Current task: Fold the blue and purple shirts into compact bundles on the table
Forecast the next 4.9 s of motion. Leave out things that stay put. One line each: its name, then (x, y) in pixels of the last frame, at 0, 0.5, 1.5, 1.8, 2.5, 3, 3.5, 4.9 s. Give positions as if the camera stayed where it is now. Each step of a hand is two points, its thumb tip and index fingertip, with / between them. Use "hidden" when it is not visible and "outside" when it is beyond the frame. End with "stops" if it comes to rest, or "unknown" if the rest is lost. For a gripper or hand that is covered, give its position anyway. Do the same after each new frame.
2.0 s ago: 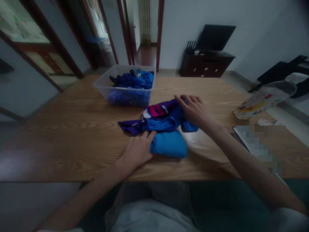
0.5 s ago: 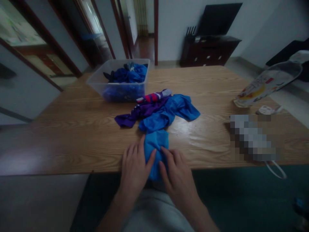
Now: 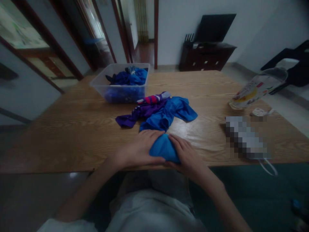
light blue folded shirt: (164, 148) (162, 146) (157, 142) (153, 146) (158, 147) (157, 142) (150, 133) (136, 137)
left hand: (166, 160)/(166, 133) (159, 150)/(160, 137) unknown
right hand: (167, 159)/(168, 135) (167, 154)/(162, 134) (159, 156)/(165, 140) (150, 169)/(158, 145) (169, 147)/(144, 165) (167, 142)/(142, 146) (152, 151)/(150, 136) (154, 139)/(149, 134)

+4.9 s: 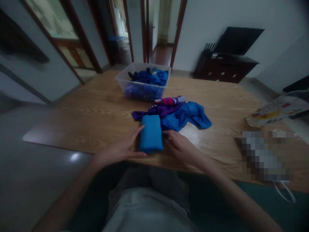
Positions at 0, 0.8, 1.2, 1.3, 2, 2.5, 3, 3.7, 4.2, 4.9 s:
light blue folded shirt: (151, 134) (150, 137) (153, 134) (156, 137) (159, 137) (132, 135) (126, 130) (160, 118) (154, 112) (145, 108)
purple shirt with pink stripes: (162, 108) (162, 108) (162, 108) (162, 108) (162, 108) (162, 108) (160, 108) (179, 94) (215, 59) (173, 143)
crumpled blue shirt: (187, 116) (187, 116) (187, 116) (187, 116) (187, 116) (187, 116) (183, 118) (196, 105) stops
right hand: (168, 139)/(163, 134) (158, 130)/(157, 124) (161, 154)/(152, 140) (159, 156)/(156, 145) (159, 157)/(163, 138) (161, 159)/(151, 149) (167, 122)/(166, 107) (187, 94)/(191, 93) (250, 39)/(221, 47) (194, 148)/(191, 136)

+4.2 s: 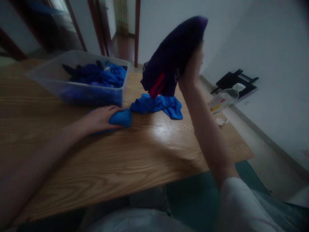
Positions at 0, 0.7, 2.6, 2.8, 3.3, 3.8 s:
light blue folded shirt: (114, 120) (97, 119) stops
purple shirt with pink stripes: (171, 57) (140, 161) (125, 171) (127, 172) (144, 196) (86, 187)
left hand: (123, 125)/(124, 110) (120, 166)/(122, 144) unknown
right hand: (199, 39)/(175, 44) (163, 156)/(159, 143) (185, 140)/(183, 134) (175, 148)/(173, 131) (161, 191)/(162, 151) (182, 151)/(183, 147)

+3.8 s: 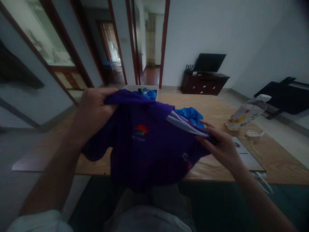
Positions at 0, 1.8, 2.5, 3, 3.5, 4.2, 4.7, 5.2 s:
purple shirt with pink stripes: (147, 142) (156, 141) (155, 139) (153, 140) (158, 137) (161, 139) (164, 134) (161, 138)
left hand: (122, 100)/(128, 99) (162, 98)/(161, 92) (159, 92)/(158, 89) (161, 96)/(161, 92) (165, 91)/(166, 90) (171, 99)/(170, 97) (174, 96)/(174, 94) (169, 98)/(168, 96)
right hand: (196, 139)/(198, 139) (177, 103)/(178, 101) (174, 116)/(174, 114) (178, 119)/(172, 110) (201, 110)/(197, 108) (190, 122)/(192, 121) (215, 94)/(213, 94) (186, 118)/(182, 116)

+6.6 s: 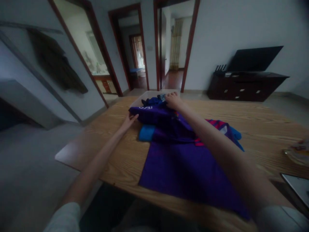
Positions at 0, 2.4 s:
right hand: (167, 102)/(165, 98) (202, 111)/(201, 110)

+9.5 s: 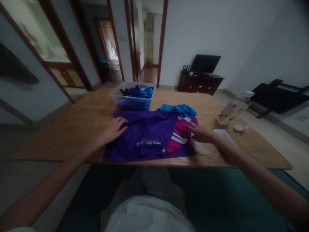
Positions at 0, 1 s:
left hand: (126, 127)/(127, 124) (173, 123)/(170, 125)

